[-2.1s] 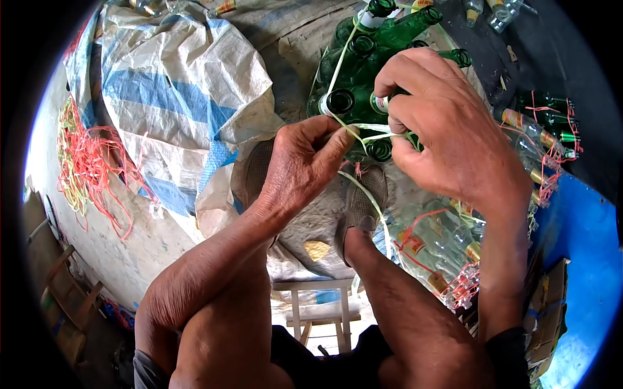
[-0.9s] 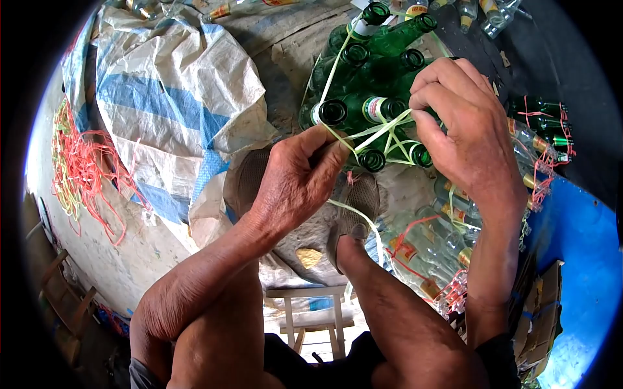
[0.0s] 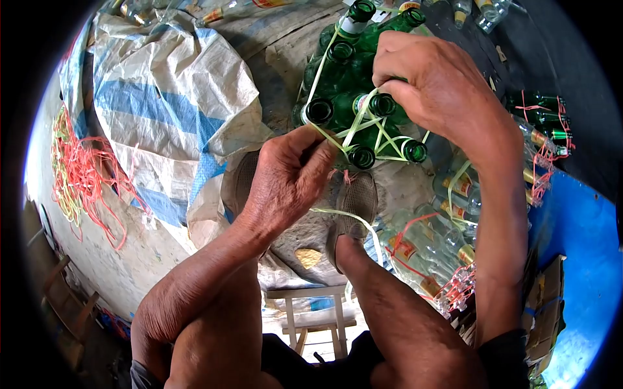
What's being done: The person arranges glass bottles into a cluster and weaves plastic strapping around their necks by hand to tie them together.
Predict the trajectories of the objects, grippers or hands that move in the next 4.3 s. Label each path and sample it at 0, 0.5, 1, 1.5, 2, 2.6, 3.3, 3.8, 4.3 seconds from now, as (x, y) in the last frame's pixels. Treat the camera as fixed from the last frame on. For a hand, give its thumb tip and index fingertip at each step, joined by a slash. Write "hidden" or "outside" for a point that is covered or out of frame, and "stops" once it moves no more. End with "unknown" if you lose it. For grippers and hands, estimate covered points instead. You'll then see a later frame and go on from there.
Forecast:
bundle of green glass bottles: (356, 84) (356, 84) (356, 84) (374, 84) (383, 85) stops
light green plastic strap: (350, 134) (340, 136) (332, 135) (336, 131) (350, 132) (332, 129) (328, 130) (331, 131) (343, 146)
left hand: (339, 145)/(340, 152) (318, 146)/(319, 148) (305, 140)/(306, 140) (299, 135)/(305, 132) (324, 105)/(329, 103) (315, 82)/(318, 79) (302, 91)/(305, 97) (303, 93)/(305, 100) (314, 117)/(318, 119)
right hand: (391, 80)/(394, 73) (370, 155)/(386, 115) (354, 161)/(368, 104) (359, 159)/(373, 119) (361, 160)/(378, 134) (359, 161)/(378, 136) (404, 164)/(436, 135) (392, 157)/(410, 135) (418, 144)/(429, 129)

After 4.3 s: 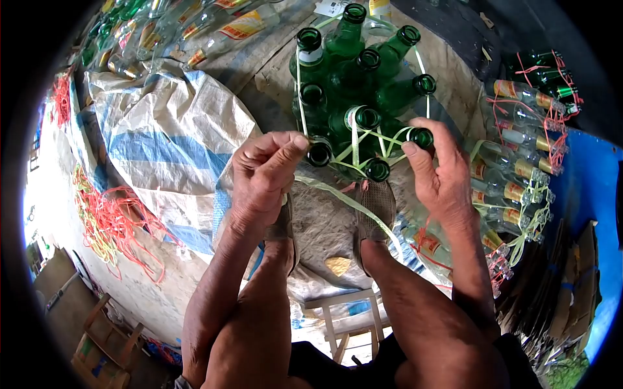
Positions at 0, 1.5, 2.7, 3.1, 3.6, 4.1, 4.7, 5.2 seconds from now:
light green plastic strap: (333, 161) (362, 176) (357, 169) (367, 163) (374, 162) (374, 158) (374, 155) (369, 152)
left hand: (298, 141)/(304, 141) (354, 174)/(355, 178) (352, 158)/(339, 177) (359, 158)/(334, 185) (357, 166)/(352, 171) (356, 166)/(356, 164) (356, 166)/(359, 162) (356, 165)/(360, 158)
right hand: (405, 143)/(415, 124) (381, 150)/(371, 149) (384, 155)/(383, 155) (401, 157)/(408, 149) (422, 145)/(427, 141) (429, 133)/(426, 120) (425, 123)/(425, 114) (405, 103)/(403, 103)

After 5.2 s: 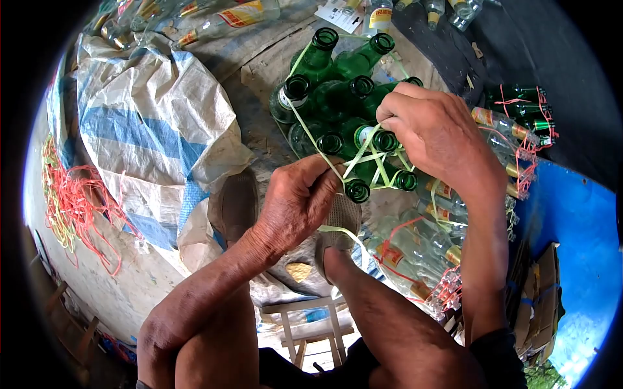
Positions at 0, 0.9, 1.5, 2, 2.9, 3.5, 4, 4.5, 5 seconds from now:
bundle of green glass bottles: (346, 109) (346, 109) (346, 114) (345, 115) (361, 118) (359, 119) (348, 118) (344, 118) (339, 116)
light green plastic strap: (354, 161) (333, 162) (331, 163) (337, 162) (334, 164) (330, 163) (328, 161) (321, 162) (317, 156)
left hand: (340, 173)/(343, 166) (312, 170)/(312, 169) (302, 164)/(304, 162) (305, 163)/(299, 162) (342, 118)/(334, 116) (335, 116)/(328, 110) (300, 127)/(300, 120) (291, 141)/(290, 140) (295, 138)/(297, 136)
right hand: (398, 119)/(396, 119) (375, 156)/(376, 128) (375, 159)/(378, 128) (346, 190)/(379, 126) (343, 190)/(380, 132) (345, 192)/(379, 132) (346, 190)/(379, 130) (344, 187)/(375, 126) (353, 168)/(368, 130)

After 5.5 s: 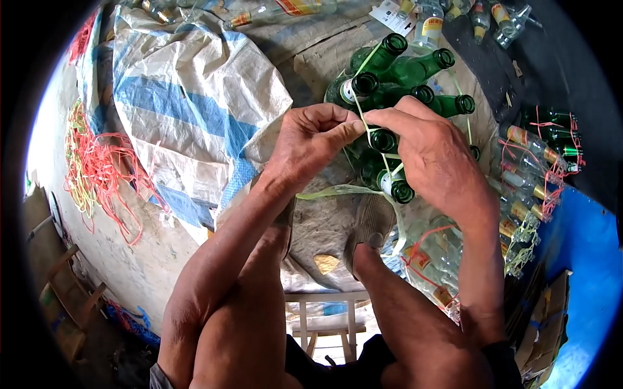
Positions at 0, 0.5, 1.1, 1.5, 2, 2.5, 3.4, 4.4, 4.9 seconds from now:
bundle of green glass bottles: (397, 109) (397, 109) (397, 109) (397, 109) (397, 109) (397, 109) (397, 109) (415, 118) (413, 123)
light green plastic strap: (370, 132) (367, 127) (375, 124) (389, 125) (392, 119) (392, 116) (382, 111) (384, 110) (376, 135)
left hand: (359, 128)/(359, 127) (365, 115)/(360, 125) (377, 116)/(366, 128) (376, 119)/(372, 125) (372, 123)/(370, 125) (377, 120)/(376, 125) (356, 113)/(355, 117) (347, 105)/(360, 68) (339, 140)/(353, 109)
right hand: (405, 137)/(377, 118) (408, 139)/(374, 119) (408, 134)/(407, 125) (430, 130)/(443, 131) (447, 111)/(456, 112) (447, 89)/(448, 85) (441, 92)/(433, 91) (433, 201)/(446, 177) (466, 186)/(466, 166)

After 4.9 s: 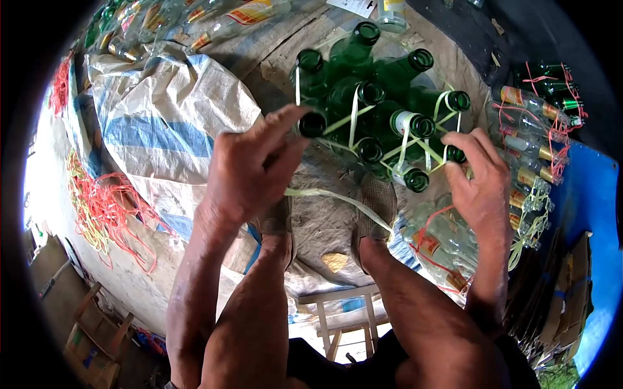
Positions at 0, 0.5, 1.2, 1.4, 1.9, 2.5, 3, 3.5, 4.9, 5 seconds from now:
bundle of green glass bottles: (378, 105) (372, 118) (372, 120) (371, 121) (366, 119) (366, 122) (368, 117) (361, 115) stops
light green plastic strap: (336, 128) (353, 168) (349, 178) (351, 177) (355, 173) (346, 176) (318, 171) (319, 168) (321, 161) (324, 159)
left hand: (299, 143)/(305, 107) (317, 197)/(327, 165) (318, 201)/(325, 173) (315, 219)/(319, 208) (333, 155)/(333, 153) (314, 164)/(313, 162) (306, 176)/(306, 175) (307, 165)/(310, 162) (321, 148)/(317, 159) (323, 149)/(317, 160)
right hand: (456, 162)/(450, 140) (457, 156)/(454, 119) (377, 179)/(378, 117) (379, 179)/(376, 112) (378, 176)/(375, 115) (378, 177)/(372, 115) (379, 176)/(369, 114) (369, 156)/(345, 124) (357, 162)/(358, 155) (367, 162)/(368, 154)

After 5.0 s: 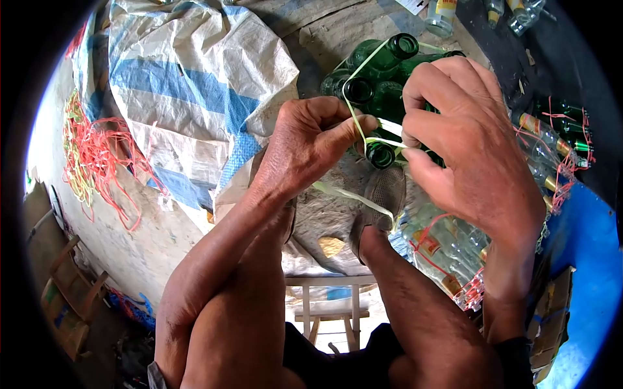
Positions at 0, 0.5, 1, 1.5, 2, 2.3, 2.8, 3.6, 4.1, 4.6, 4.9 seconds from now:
bundle of green glass bottles: (399, 99) (399, 99) (399, 99) (399, 99) (399, 99) (399, 99) (406, 103) (421, 115) stops
light green plastic strap: (378, 134) (389, 133) (392, 127) (384, 122) (373, 124) (371, 121) (374, 118) (394, 179) (404, 176) (426, 169) (412, 171)
left hand: (375, 123)/(361, 134) (374, 126)/(369, 128) (373, 125)/(364, 135) (369, 126)/(369, 130) (349, 122)/(346, 130) (339, 123)/(338, 101) (336, 111)/(348, 77) (372, 188)/(381, 155) (380, 193)/(374, 187) (420, 145)/(413, 146) (398, 139)/(397, 134)
right hand: (426, 147)/(434, 140) (459, 138)/(467, 132) (457, 115)/(460, 105) (441, 93)/(442, 86) (460, 115)/(457, 102) (423, 183)/(438, 152) (422, 180)/(437, 157) (471, 191)/(488, 151) (428, 187)/(453, 129) stops

